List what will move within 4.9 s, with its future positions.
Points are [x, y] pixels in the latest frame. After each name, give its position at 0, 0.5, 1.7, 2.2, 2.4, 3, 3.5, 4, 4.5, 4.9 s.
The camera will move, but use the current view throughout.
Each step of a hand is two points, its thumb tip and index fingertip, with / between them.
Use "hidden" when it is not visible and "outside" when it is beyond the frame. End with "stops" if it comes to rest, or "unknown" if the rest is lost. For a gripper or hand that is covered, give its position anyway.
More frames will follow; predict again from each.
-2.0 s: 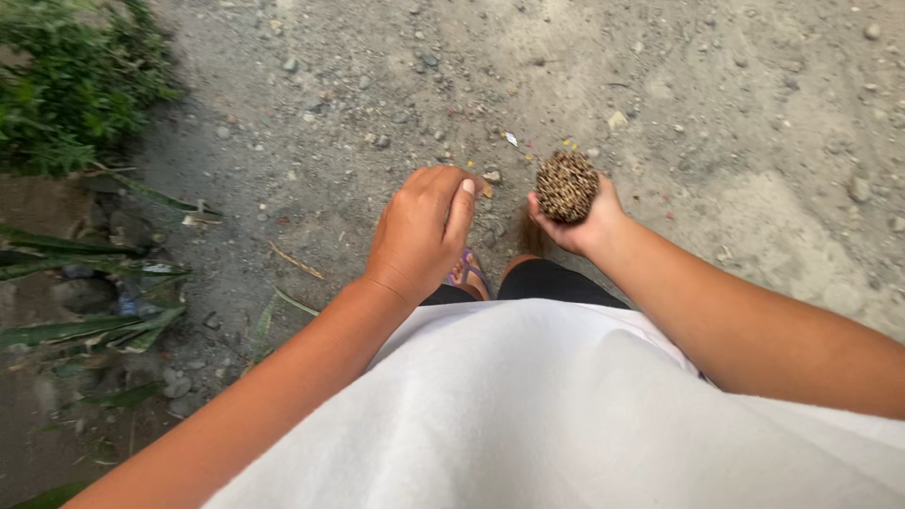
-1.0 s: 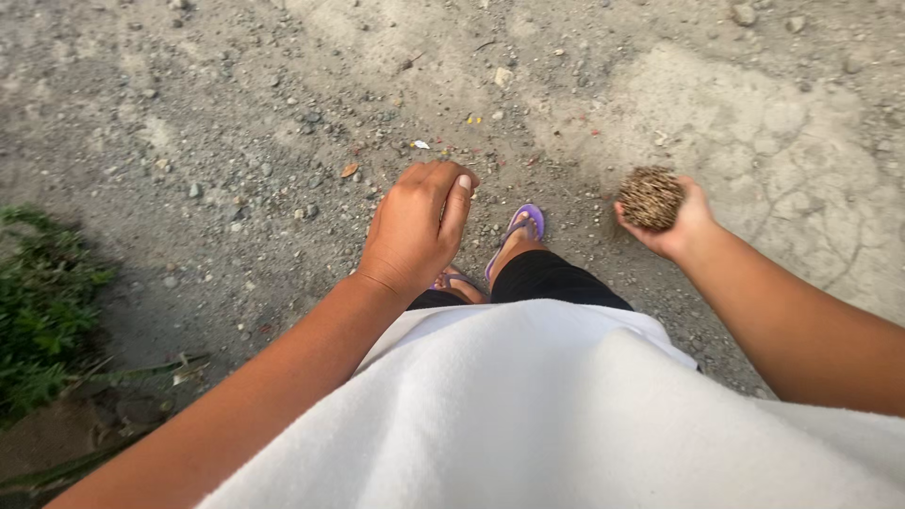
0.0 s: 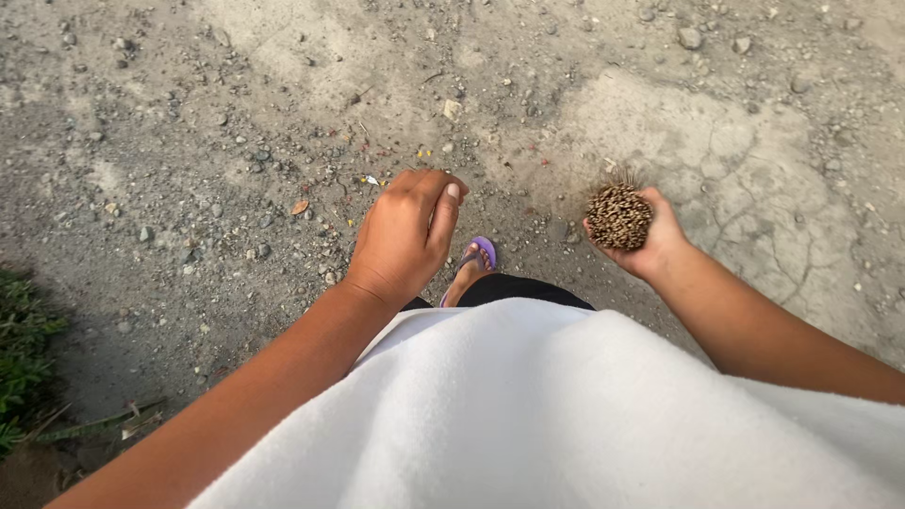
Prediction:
brown stick broom with black band: [617, 213] [502, 169] outside [422, 11] outside outside outside outside outside outside
left hand: [451, 191]/[457, 198] [467, 164]/[461, 174] outside outside outside outside outside outside outside outside
right hand: [638, 192]/[603, 194] [534, 149]/[498, 168] outside outside/[403, 3] outside outside outside outside outside outside

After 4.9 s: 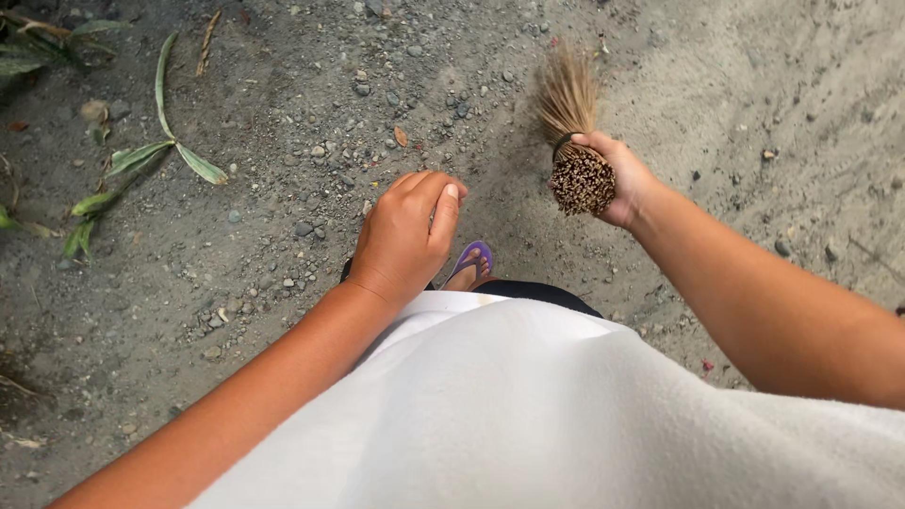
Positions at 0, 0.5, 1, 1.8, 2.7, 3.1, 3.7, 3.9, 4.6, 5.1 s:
brown stick broom with black band: [575, 153] [446, 187] [466, 112] [435, 77] outside outside outside outside outside outside
left hand: [449, 192]/[457, 196] [382, 170]/[392, 176] [289, 135]/[307, 143] [201, 116]/[223, 125] outside outside outside outside outside outside
right hand: [573, 135]/[560, 146] [449, 158]/[433, 176] [459, 101]/[460, 112] [436, 54]/[431, 74] outside outside outside outside outside outside

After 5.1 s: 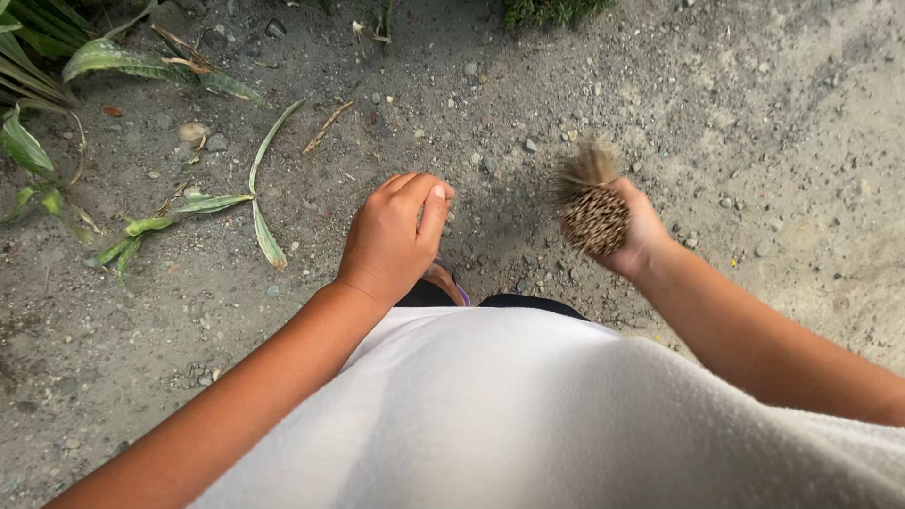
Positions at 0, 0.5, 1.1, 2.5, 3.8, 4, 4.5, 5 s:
brown stick broom with black band: [593, 205] [417, 202] [567, 114] outside outside outside outside outside
left hand: [439, 192]/[445, 198] [372, 150]/[382, 145] [351, 128]/[361, 133] outside outside outside outside outside
right hand: [608, 191]/[583, 195] [400, 158]/[377, 180] [591, 79]/[557, 101] outside outside outside outside outside

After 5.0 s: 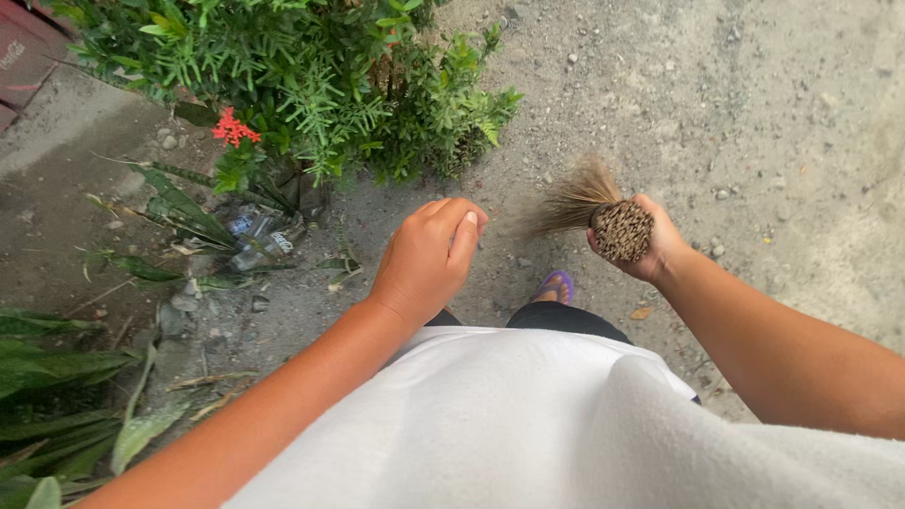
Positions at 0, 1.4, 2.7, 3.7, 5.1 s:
brown stick broom with black band: [601, 218] [653, 119] [628, 62] [714, 339] [882, 279]
left hand: [469, 218]/[477, 225] [644, 124]/[642, 135] outside [813, 14]/[800, 33] outside
right hand: [630, 195]/[599, 200] [689, 96]/[648, 111] [662, 54]/[627, 53] [749, 358]/[740, 327] outside/[877, 276]

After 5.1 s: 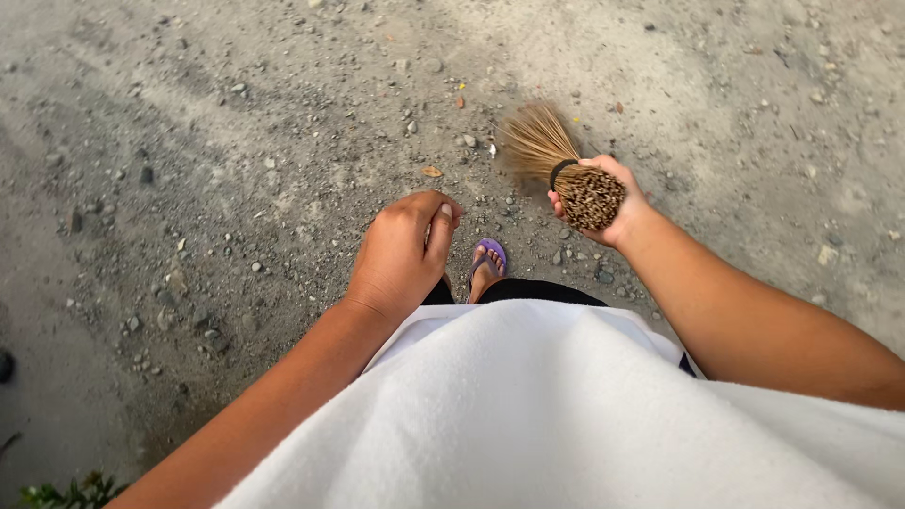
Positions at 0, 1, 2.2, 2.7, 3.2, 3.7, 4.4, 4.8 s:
brown stick broom with black band: [566, 175] [522, 97] [417, 29] [435, 60] [508, 10] [571, 19] outside outside
left hand: [444, 210]/[452, 216] [404, 60]/[412, 72] outside/[359, 12] [330, 0]/[340, 13] outside outside outside outside
right hand: [585, 161]/[561, 174] [529, 82]/[515, 95] [436, 9]/[415, 26] [433, 26]/[420, 39] outside/[506, 18] outside/[560, 3] outside outside

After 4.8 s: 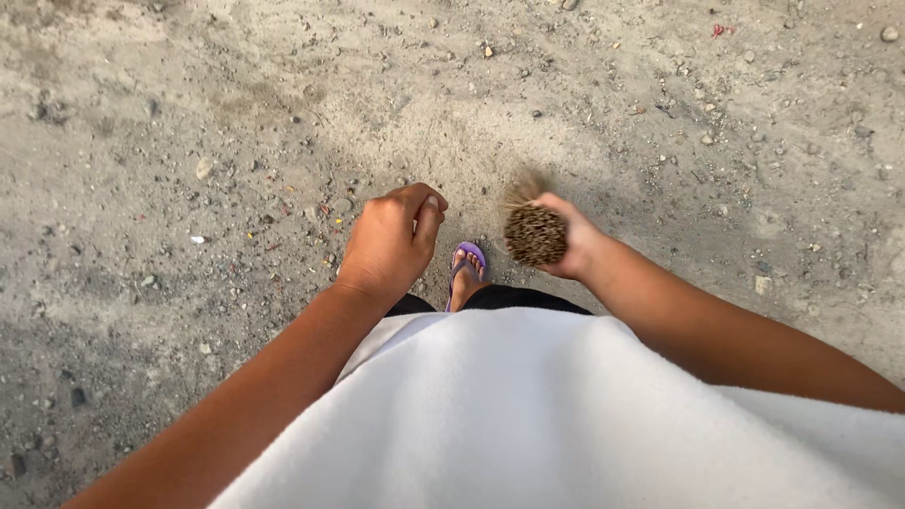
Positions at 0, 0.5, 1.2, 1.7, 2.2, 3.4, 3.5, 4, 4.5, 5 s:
brown stick broom with black band: [534, 226] [609, 191] [494, 62] [619, 43] [480, 12] outside outside outside outside outside
left hand: [432, 203]/[440, 207] [480, 152]/[485, 161] outside outside outside outside outside outside outside outside
right hand: [535, 199]/[517, 213] [633, 188]/[605, 197] [512, 44]/[492, 70] [622, 17]/[606, 45] outside/[465, 11] outside outside outside outside outside

